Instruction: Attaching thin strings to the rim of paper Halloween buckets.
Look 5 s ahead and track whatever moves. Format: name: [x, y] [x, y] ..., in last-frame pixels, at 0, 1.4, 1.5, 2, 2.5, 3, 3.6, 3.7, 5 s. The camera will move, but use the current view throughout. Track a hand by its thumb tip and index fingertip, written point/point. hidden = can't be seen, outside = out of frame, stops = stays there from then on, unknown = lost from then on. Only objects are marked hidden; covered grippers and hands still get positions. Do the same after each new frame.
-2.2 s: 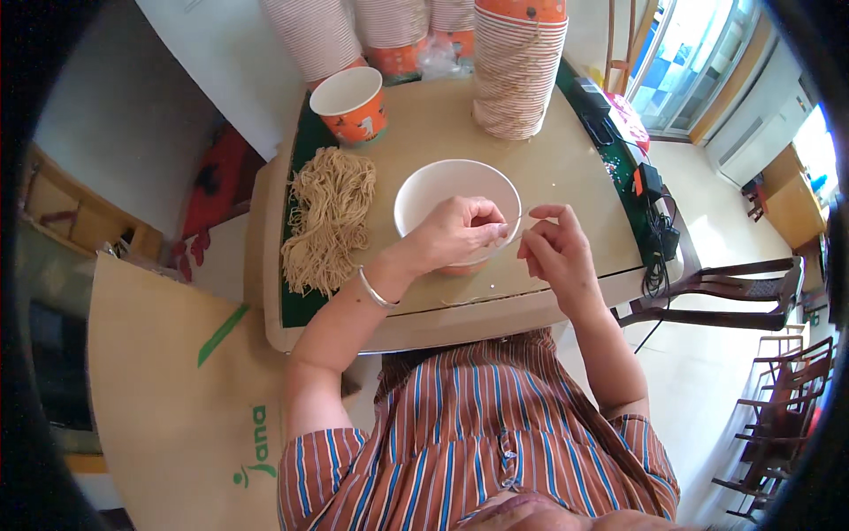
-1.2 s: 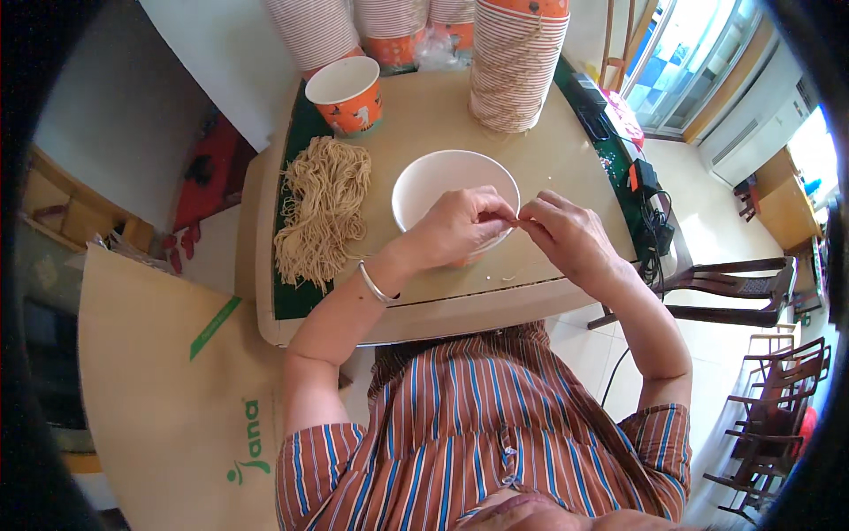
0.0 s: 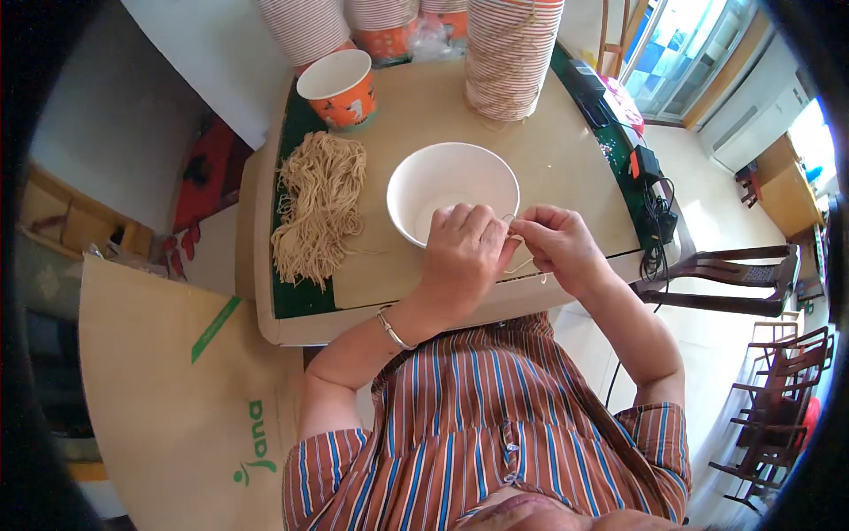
left hand: [512, 243]/[502, 233] [494, 230]/[498, 222] [497, 229]/[500, 221] [496, 229]/[496, 221] [495, 232]/[501, 224] [497, 238]/[497, 228] [490, 234]/[490, 226] stops
right hand: [517, 222]/[514, 232] [506, 236]/[506, 236] [505, 236]/[505, 236] [506, 232]/[505, 239] [507, 231]/[505, 238] [509, 233]/[504, 239] [511, 237]/[514, 227] [511, 237]/[513, 228] [503, 240]/[506, 226]

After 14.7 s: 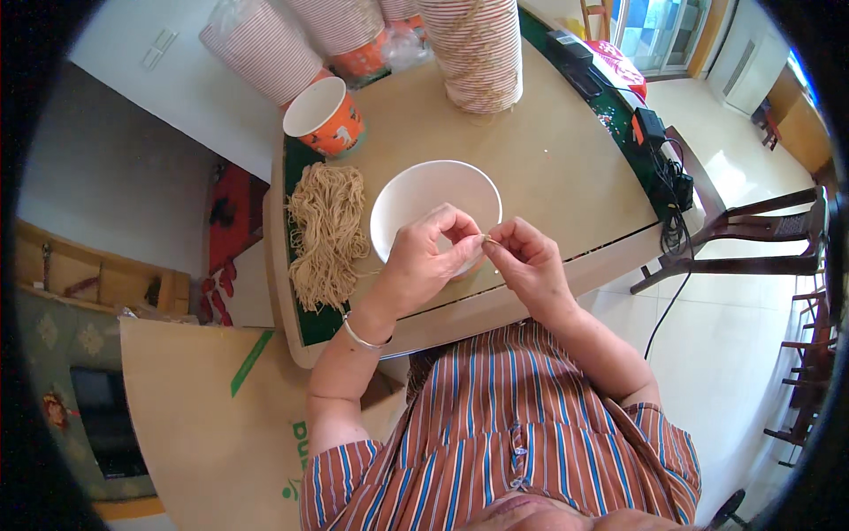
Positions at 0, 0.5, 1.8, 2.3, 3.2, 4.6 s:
left hand: [475, 242]/[475, 235] [471, 240]/[471, 236] [469, 242]/[468, 239] [467, 235]/[463, 233] [461, 253]/[459, 250] [486, 274]/[492, 263]
right hand: [484, 247]/[489, 248] [483, 243]/[485, 245] [483, 250]/[483, 242] [489, 242]/[487, 245] [482, 254]/[483, 250] [509, 256]/[509, 259]

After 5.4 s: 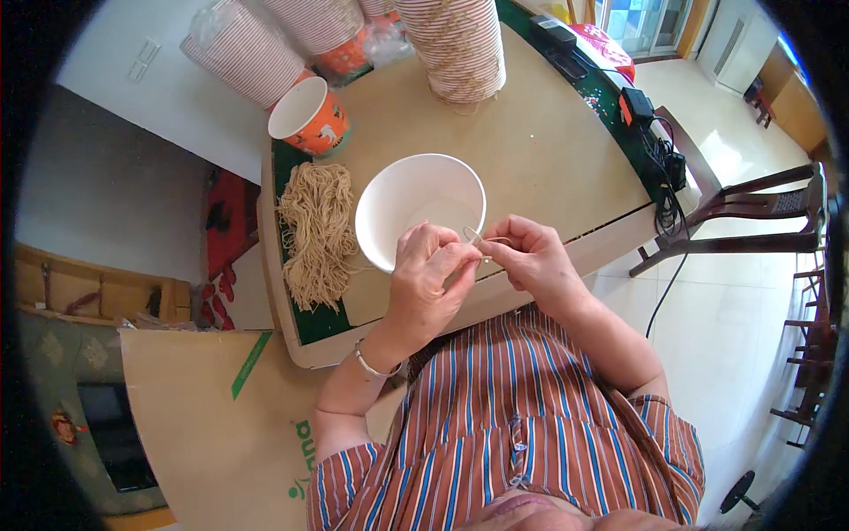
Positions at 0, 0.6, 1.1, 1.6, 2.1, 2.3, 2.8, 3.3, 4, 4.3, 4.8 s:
left hand: [471, 264]/[472, 253] [469, 270]/[469, 246] [459, 278]/[462, 263] [478, 266]/[484, 250] [471, 245]/[476, 232] [467, 249]/[475, 236] [467, 246]/[465, 240] [464, 245]/[463, 237] [469, 239]/[465, 229] stops

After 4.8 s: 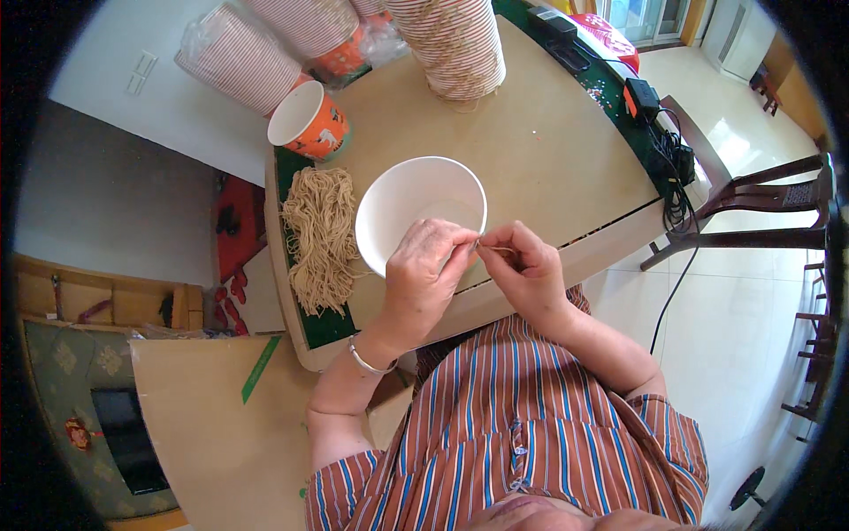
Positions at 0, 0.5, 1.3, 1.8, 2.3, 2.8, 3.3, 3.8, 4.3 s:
left hand: [465, 244]/[469, 236] [467, 249]/[467, 239] [471, 250]/[473, 252] [469, 248]/[472, 250] [469, 248]/[472, 248] [469, 251]/[473, 251] [473, 251]/[476, 246] [476, 250]/[474, 247] [481, 260]/[478, 247]
right hand: [482, 252]/[487, 246] [484, 251]/[489, 245] [485, 240]/[493, 228] [492, 253]/[489, 246] [488, 256]/[491, 250] [483, 255]/[488, 246] [487, 258]/[489, 249] [488, 251]/[497, 246] [489, 247]/[500, 245]

